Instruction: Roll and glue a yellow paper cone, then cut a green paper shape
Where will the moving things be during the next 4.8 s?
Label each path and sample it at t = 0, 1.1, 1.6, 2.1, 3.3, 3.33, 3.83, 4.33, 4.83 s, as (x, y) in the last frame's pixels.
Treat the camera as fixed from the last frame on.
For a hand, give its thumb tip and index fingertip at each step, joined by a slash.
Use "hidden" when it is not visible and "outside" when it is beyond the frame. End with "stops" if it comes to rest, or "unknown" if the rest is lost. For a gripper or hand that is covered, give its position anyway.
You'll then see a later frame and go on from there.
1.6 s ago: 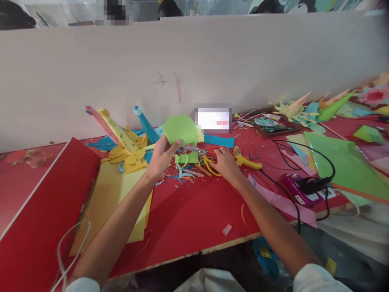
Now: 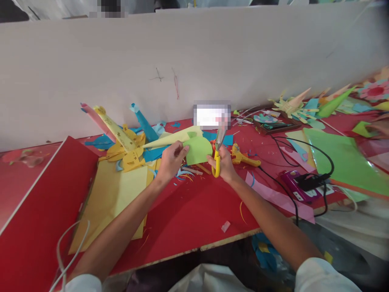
green paper cutout: (198, 149) (198, 152) (198, 148) (198, 149) (172, 127) (172, 127) (179, 132) (173, 128) (177, 132)
yellow-handled scissors: (218, 150) (223, 146) (224, 146) (223, 147) (205, 154) (205, 154) (207, 154) (204, 156) (203, 157)
left hand: (189, 146)/(181, 156) (205, 166)/(195, 176) (204, 158)/(192, 172) (193, 147)/(189, 158) (183, 139)/(178, 141) (184, 139)/(179, 141) (191, 143)/(186, 146) (185, 140)/(180, 146) (187, 144)/(185, 152)
right hand: (204, 156)/(208, 149) (208, 155)/(213, 151) (208, 154)/(214, 150) (207, 154)/(214, 151) (204, 160)/(202, 168) (204, 160)/(202, 168) (204, 161)/(203, 172) unknown

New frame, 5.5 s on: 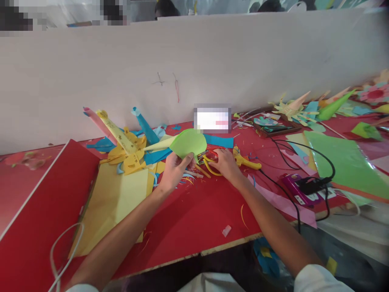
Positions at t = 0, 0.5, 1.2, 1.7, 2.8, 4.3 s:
green paper cutout: (189, 144) (192, 148) (202, 151) (202, 153) (198, 155) (198, 153)
left hand: (195, 153)/(193, 163) (199, 157)/(195, 165) (195, 155)/(193, 166) (193, 154)/(189, 163) (194, 158)/(188, 170) (196, 157)/(189, 170)
right hand: (209, 161)/(211, 153) (202, 157)/(202, 157) (211, 151)/(213, 158) (201, 159)/(202, 169) (199, 163)/(204, 177) (197, 163)/(202, 173)

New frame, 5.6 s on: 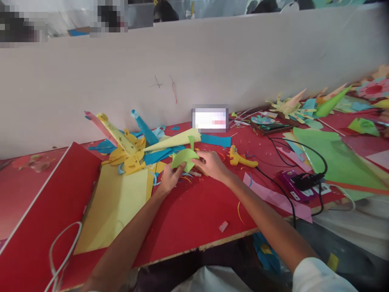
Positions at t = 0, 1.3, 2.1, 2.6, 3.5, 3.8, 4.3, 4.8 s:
green paper cutout: (185, 158) (190, 155) (187, 157) (187, 154) (185, 152) (187, 150) (186, 150) (176, 149)
left hand: (187, 163)/(180, 173) (191, 166)/(190, 176) (187, 166)/(185, 170) (187, 166)/(183, 171) (186, 164)/(181, 171) (186, 164)/(181, 171) (187, 164)/(182, 171) (180, 159)/(177, 167)
right hand: (190, 159)/(200, 165) (199, 153)/(204, 160) (187, 164)/(191, 168) (191, 159)/(194, 167) (194, 155)/(199, 166) (196, 154)/(202, 163) (198, 152)/(201, 159) (205, 153)/(205, 155)

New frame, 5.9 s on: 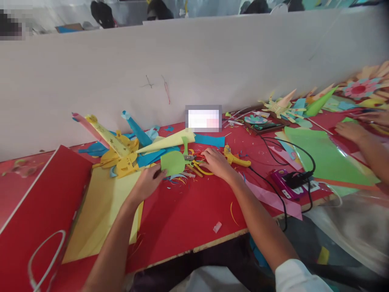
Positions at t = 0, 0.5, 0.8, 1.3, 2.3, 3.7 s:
green paper cutout: (173, 163) (190, 152) (223, 123) (209, 117) (174, 123) (176, 128)
yellow-handled scissors: (196, 164) (196, 164) (196, 164) (196, 164) (202, 152) hidden
left hand: (169, 170)/(160, 178) (185, 165)/(181, 176) (217, 136)/(208, 144) (201, 128)/(193, 136) (170, 135)/(169, 136) (174, 139)/(173, 138)
right hand: (200, 163)/(202, 157) (200, 163)/(201, 156) (201, 161)/(201, 155) (202, 162)/(201, 154) (201, 155)/(197, 163) unknown

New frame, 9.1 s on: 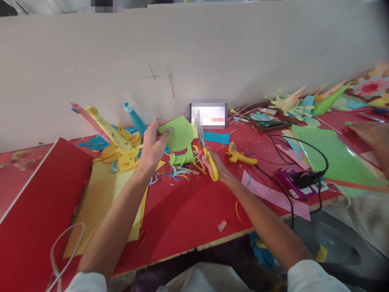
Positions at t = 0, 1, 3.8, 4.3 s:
green paper cutout: (178, 133) (176, 144) (177, 123) (181, 124)
yellow-handled scissors: (205, 149) (201, 156) (207, 149) hidden
left hand: (174, 129)/(169, 131) (171, 130)/(170, 132) (181, 134)/(175, 131) (185, 136)/(181, 130)
right hand: (201, 153)/(200, 160) (193, 161)/(201, 168) (205, 153)/(202, 161) unknown

